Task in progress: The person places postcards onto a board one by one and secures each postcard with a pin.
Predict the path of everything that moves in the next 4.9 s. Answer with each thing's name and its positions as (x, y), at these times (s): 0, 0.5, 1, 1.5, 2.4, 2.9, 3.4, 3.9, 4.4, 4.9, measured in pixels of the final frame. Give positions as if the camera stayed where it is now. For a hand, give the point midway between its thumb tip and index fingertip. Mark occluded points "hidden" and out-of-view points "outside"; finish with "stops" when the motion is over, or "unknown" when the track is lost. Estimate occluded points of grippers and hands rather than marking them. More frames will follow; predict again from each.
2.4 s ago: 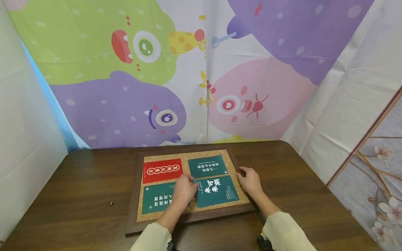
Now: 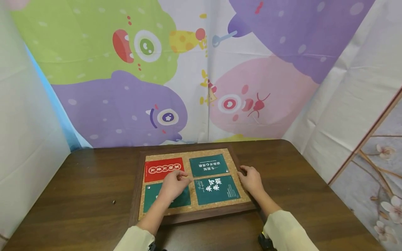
left hand: (188, 174) (177, 176) (171, 178) (165, 180) (136, 181) (123, 184) (116, 192) (115, 196) stops

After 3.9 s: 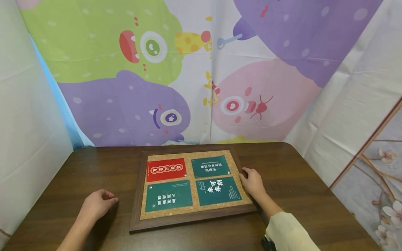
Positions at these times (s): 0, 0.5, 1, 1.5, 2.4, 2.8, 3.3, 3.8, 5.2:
left hand: (117, 195) (118, 196) (116, 195) (116, 192) (120, 190) (122, 187) (124, 186) (128, 185) (142, 183)
right hand: (237, 169) (237, 169) (237, 169) (237, 169) (237, 169) (235, 170) (229, 171) (220, 176) unknown

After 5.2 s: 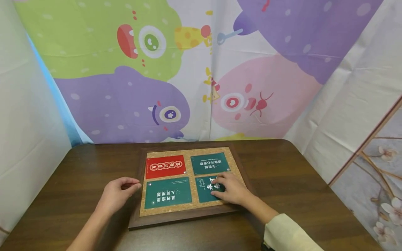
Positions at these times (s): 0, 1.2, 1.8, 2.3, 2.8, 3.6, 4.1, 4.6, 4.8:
small metal push pin: hidden hidden (184, 176) (190, 177) (194, 177) (198, 179) stops
left hand: (141, 181) (169, 177) (182, 175) (189, 174) (194, 176) (198, 177) stops

